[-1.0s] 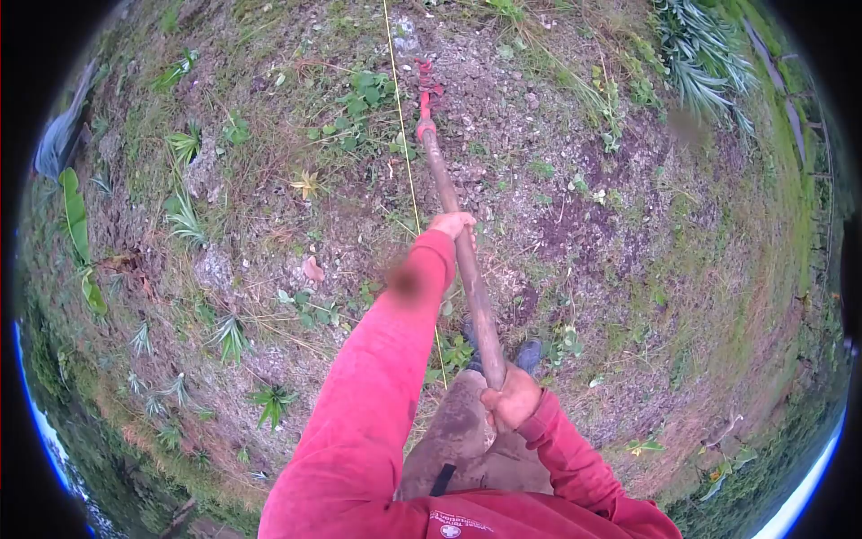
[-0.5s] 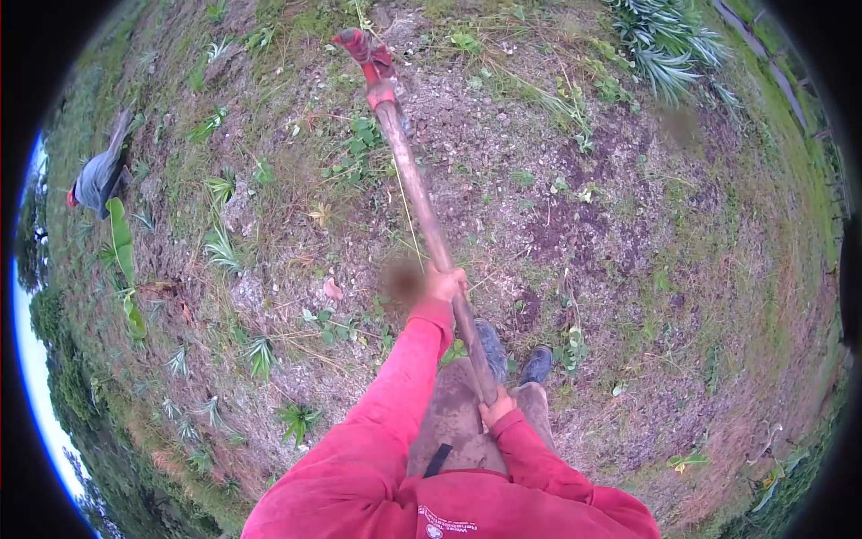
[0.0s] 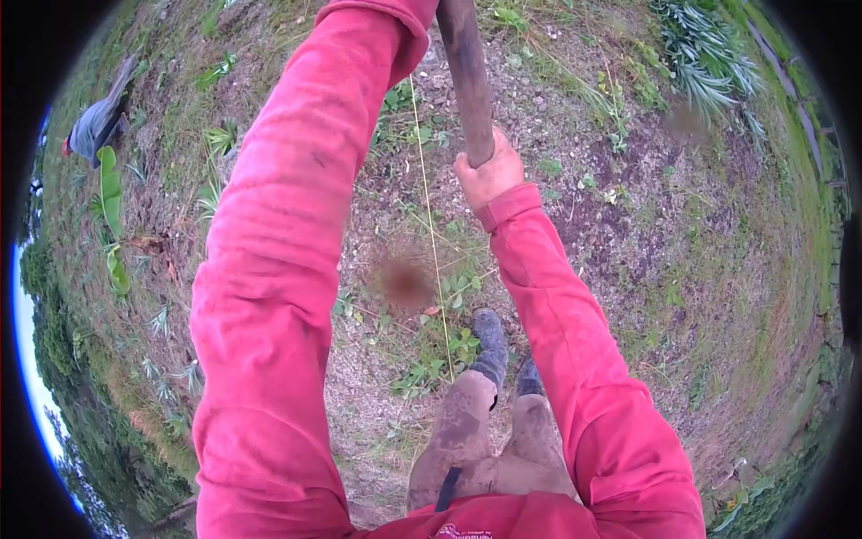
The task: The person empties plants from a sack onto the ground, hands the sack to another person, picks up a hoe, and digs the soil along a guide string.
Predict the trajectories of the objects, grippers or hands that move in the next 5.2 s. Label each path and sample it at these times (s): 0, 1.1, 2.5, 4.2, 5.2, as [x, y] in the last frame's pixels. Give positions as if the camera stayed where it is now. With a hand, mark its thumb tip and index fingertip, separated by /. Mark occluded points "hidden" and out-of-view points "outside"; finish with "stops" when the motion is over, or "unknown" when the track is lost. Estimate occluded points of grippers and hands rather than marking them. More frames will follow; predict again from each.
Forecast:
hoe with wooden handle and red head: hidden [453, 204] [458, 235] hidden [456, 371]

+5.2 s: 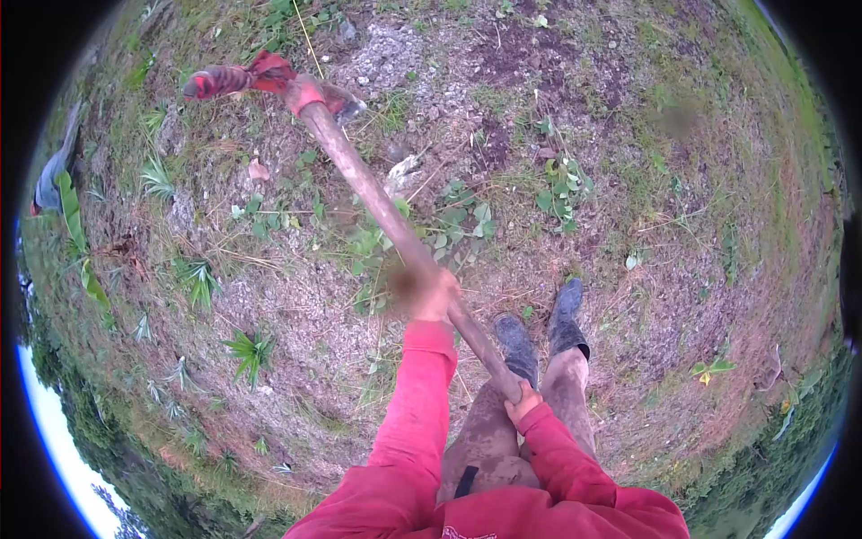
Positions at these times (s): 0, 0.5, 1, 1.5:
hoe with wooden handle and red head: [377, 202] [428, 209] [412, 205] [430, 199]
left hand: [451, 273]/[434, 261] [452, 236]/[443, 234] [474, 283]/[460, 273] [456, 224]/[445, 222]
right hand: [507, 400]/[518, 383] [488, 391]/[501, 377] [515, 414]/[528, 397] [516, 361]/[526, 345]

